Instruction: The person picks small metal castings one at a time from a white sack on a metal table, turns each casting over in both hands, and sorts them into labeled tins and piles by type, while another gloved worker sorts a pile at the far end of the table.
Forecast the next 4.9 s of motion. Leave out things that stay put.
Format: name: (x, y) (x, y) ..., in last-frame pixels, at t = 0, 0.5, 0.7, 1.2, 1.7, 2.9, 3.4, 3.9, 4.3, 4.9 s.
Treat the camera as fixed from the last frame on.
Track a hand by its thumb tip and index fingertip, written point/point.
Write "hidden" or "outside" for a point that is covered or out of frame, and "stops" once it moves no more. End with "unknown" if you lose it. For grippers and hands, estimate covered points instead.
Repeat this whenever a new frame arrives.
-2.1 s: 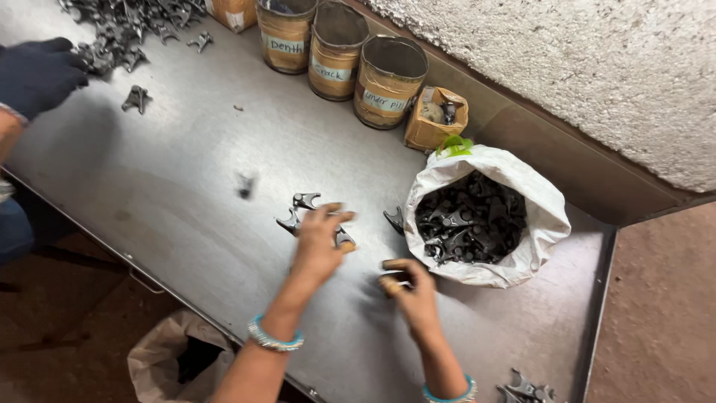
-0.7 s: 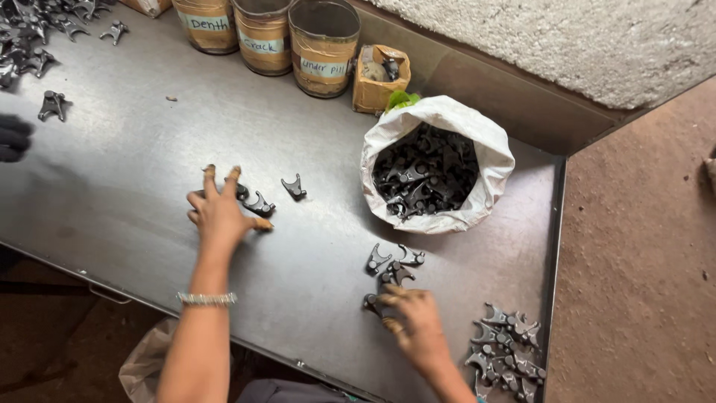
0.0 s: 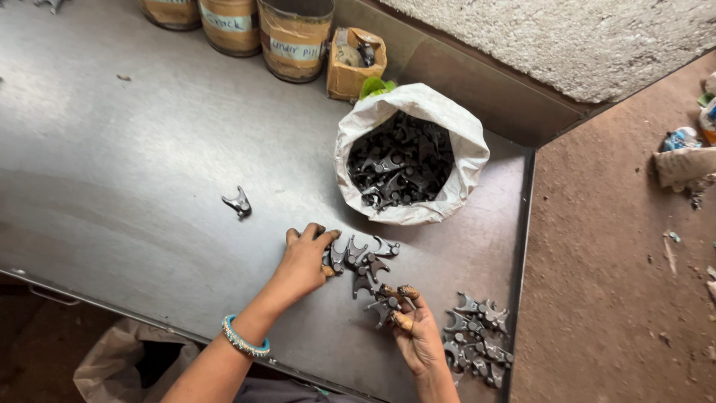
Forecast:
forked metal casting: (237, 203) (237, 203) (237, 203) (239, 214) (313, 241) hidden hidden hidden hidden hidden
forked metal casting: (335, 255) (318, 244) (318, 244) (318, 244) hidden hidden hidden hidden hidden hidden
forked metal casting: (386, 306) (371, 298) (337, 314) hidden hidden hidden hidden hidden hidden hidden
forked metal casting: (386, 247) (386, 247) (386, 247) (386, 247) (386, 247) (386, 247) (403, 274) (344, 314) hidden hidden
forked metal casting: (375, 265) (375, 265) (375, 265) (375, 265) (375, 265) (375, 304) (332, 318) hidden hidden hidden
forked metal casting: (355, 253) (355, 253) (355, 253) (355, 253) (355, 253) (355, 253) (355, 253) (355, 253) (370, 286) (321, 306)
forked metal casting: hidden hidden (48, 150) (48, 150) (296, 222) (299, 231) stops
left hand: (331, 270)/(337, 234) (353, 299)/(352, 299) (329, 277)/(343, 289) (255, 215)/(204, 164) (325, 252)/(309, 220) (356, 293)/(371, 292) (331, 292)/(344, 292) (339, 294)/(357, 292) (317, 289)/(331, 284) (320, 293)/(328, 285)
right hand: (397, 315)/(403, 290) (383, 312)/(379, 295) (363, 313)/(370, 294) (365, 317)/(373, 301) (395, 319)/(407, 300) (395, 293)/(395, 280) (408, 279)/(415, 268) (375, 280)/(379, 262) (379, 296)/(386, 290) (353, 279)/(357, 261)

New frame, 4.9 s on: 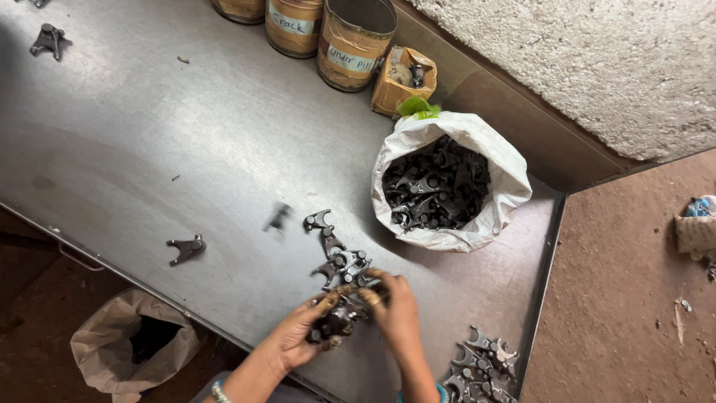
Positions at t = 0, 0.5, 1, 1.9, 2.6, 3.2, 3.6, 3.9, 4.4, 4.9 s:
forked metal casting: (187, 249) (187, 249) (187, 249) (187, 249) (201, 242) (329, 250) (353, 267) (336, 290) hidden hidden
forked metal casting: (318, 221) (318, 221) (318, 221) (318, 221) (344, 212) (387, 258) stops
forked metal casting: (279, 217) (279, 217) (279, 217) (279, 217) (279, 217) (347, 269) (368, 285) (362, 280) stops
left hand: (327, 300)/(335, 294) (316, 295)/(325, 290) (332, 306)/(345, 296) (418, 191)/(418, 175) (230, 276)/(200, 219) (329, 300)/(345, 245) (359, 306)/(373, 262) (348, 296)/(349, 275) (370, 323)/(373, 310) (330, 279)/(334, 268)
right hand: (362, 292)/(369, 275) (403, 307)/(403, 305) (366, 280)/(376, 257) (467, 222)/(471, 207) (315, 244)/(321, 218) (349, 334)/(357, 308) (386, 348)/(402, 344) (377, 358)/(382, 338) (401, 332)/(396, 318) (400, 333)/(406, 306)

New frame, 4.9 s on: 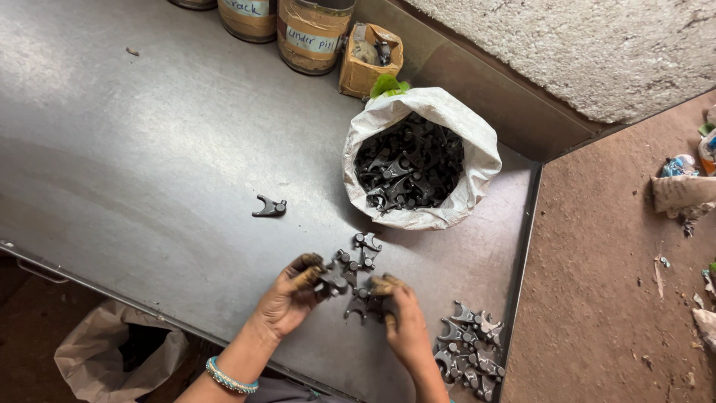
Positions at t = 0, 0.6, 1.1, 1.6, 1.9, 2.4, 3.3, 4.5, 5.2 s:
forked metal casting: (346, 265) (346, 265) (346, 265) (346, 265) (346, 265) (346, 265) (336, 265) (301, 309) hidden
forked metal casting: (362, 305) (381, 331) (371, 330) (200, 362) (108, 370) hidden hidden hidden hidden
left hand: (314, 269)/(317, 257) (361, 329)/(358, 314) (358, 315)/(355, 314) (194, 350)/(189, 345) (135, 355)/(103, 360) (62, 312)/(45, 316) (327, 283)/(331, 263) (306, 282)/(323, 282) (329, 283)/(354, 290)
right hand: (390, 315)/(393, 288) (388, 341)/(406, 319) (381, 342)/(398, 312) (359, 316)/(366, 290) (371, 307)/(377, 283) (377, 311)/(385, 296) (353, 303)/(361, 281) (356, 300)/(351, 278) (372, 291)/(373, 278)

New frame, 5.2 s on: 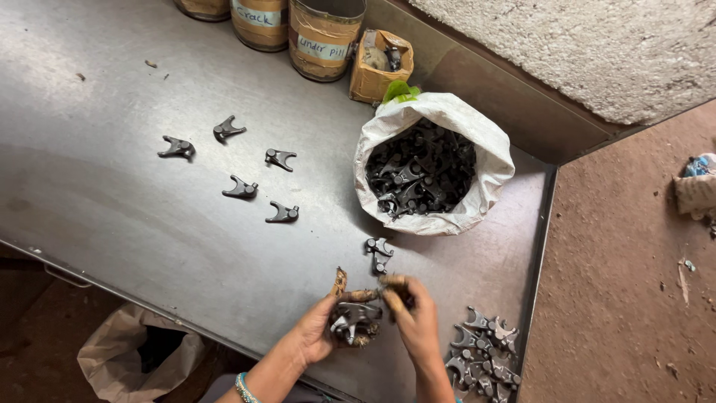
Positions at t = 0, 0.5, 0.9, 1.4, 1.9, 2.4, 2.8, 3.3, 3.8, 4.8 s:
forked metal casting: (378, 246) (385, 296) (396, 302) (327, 308) (330, 307) hidden hidden hidden hidden hidden
forked metal casting: (379, 264) (379, 264) (379, 264) (366, 260) (405, 287) (467, 188) hidden hidden hidden hidden
forked metal casting: (282, 213) (282, 213) (282, 213) (282, 213) (282, 213) (282, 213) (282, 213) (273, 202) (360, 275) hidden
forked metal casting: (280, 159) (280, 159) (280, 159) (280, 159) (280, 159) (280, 159) (280, 159) (262, 171) (362, 256) hidden
forked metal casting: (227, 130) (227, 130) (227, 130) (227, 130) (227, 130) (227, 130) (227, 130) (227, 130) (227, 130) (319, 232)
forked metal casting: (241, 189) (241, 189) (241, 189) (241, 189) (241, 189) (241, 189) (241, 189) (244, 184) (339, 272) hidden
forked metal casting: hidden hidden (179, 173) (179, 173) (179, 173) (179, 173) (198, 176) (216, 166) (332, 257) hidden
forked metal casting: hidden hidden hidden hidden hidden hidden hidden hidden (206, 168) (299, 207)
left hand: (341, 288)/(365, 295) (326, 282)/(347, 284) (336, 286)/(359, 290) (315, 280)/(342, 282) (318, 280)/(345, 283) (435, 170)/(434, 145) (248, 209)/(205, 155) (227, 185)/(240, 129) (325, 281)/(341, 229) (318, 255)/(311, 214)
right hand: (384, 296)/(385, 283) (385, 304)/(396, 300) (416, 298)/(410, 302) (381, 268)/(370, 248) (417, 293)/(414, 282) (473, 190)/(480, 177) (341, 212)/(342, 198) (262, 200)/(259, 170) (361, 292)/(350, 267) (367, 331)/(374, 319)

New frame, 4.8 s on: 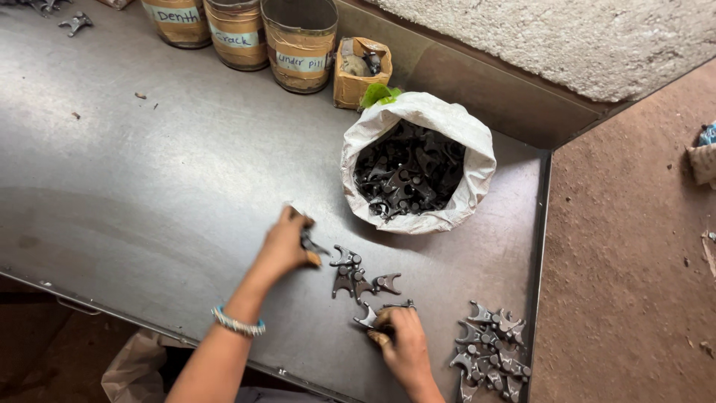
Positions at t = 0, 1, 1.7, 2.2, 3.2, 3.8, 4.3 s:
forked metal casting: (298, 217) (328, 218) stops
left hand: (321, 263)/(311, 223) (333, 288)/(346, 295) (352, 295)/(368, 298) (356, 293)/(370, 292) (372, 303)/(377, 304) (365, 297)/(377, 314) (327, 294)/(342, 285)
right hand: (377, 334)/(383, 321) (411, 325)/(418, 307) (396, 294)/(391, 272) (402, 306)/(399, 287) (416, 314)/(414, 291) (403, 308)/(400, 312) (367, 269)/(369, 251)

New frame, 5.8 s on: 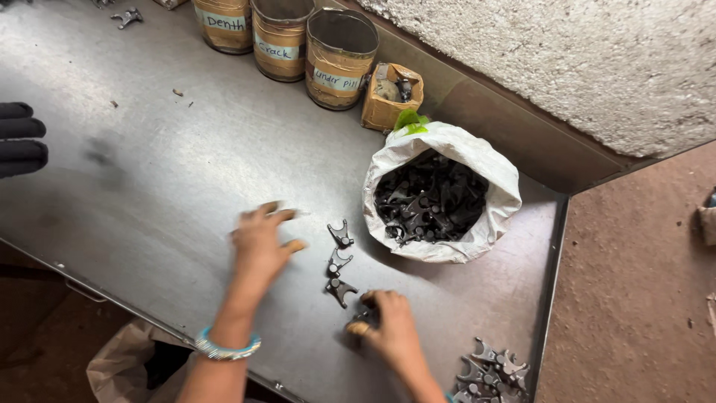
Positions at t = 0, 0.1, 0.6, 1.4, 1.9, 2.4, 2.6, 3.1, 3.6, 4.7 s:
forked metal casting: hidden (259, 253) (326, 248) hidden hidden hidden hidden hidden hidden hidden
forked metal casting: (362, 319) (359, 325) (392, 337) (383, 345) (379, 337) hidden hidden hidden hidden hidden
left hand: (305, 247)/(295, 214) (277, 272)/(257, 220) (318, 276)/(335, 219) (366, 341)/(369, 330) (348, 322)/(355, 320) (345, 281)/(348, 276) (354, 287)/(349, 266) (356, 298)/(357, 292) (357, 298)/(374, 309) (380, 318)/(387, 321)
right hand: (354, 326)/(367, 300) (349, 332)/(358, 310) (408, 349)/(414, 326) (406, 337)/(400, 331) (401, 335)/(402, 330) (367, 260)/(372, 234) (371, 258)/(377, 241) (431, 327)/(433, 317) (398, 333)/(404, 320) (414, 327)/(419, 305)

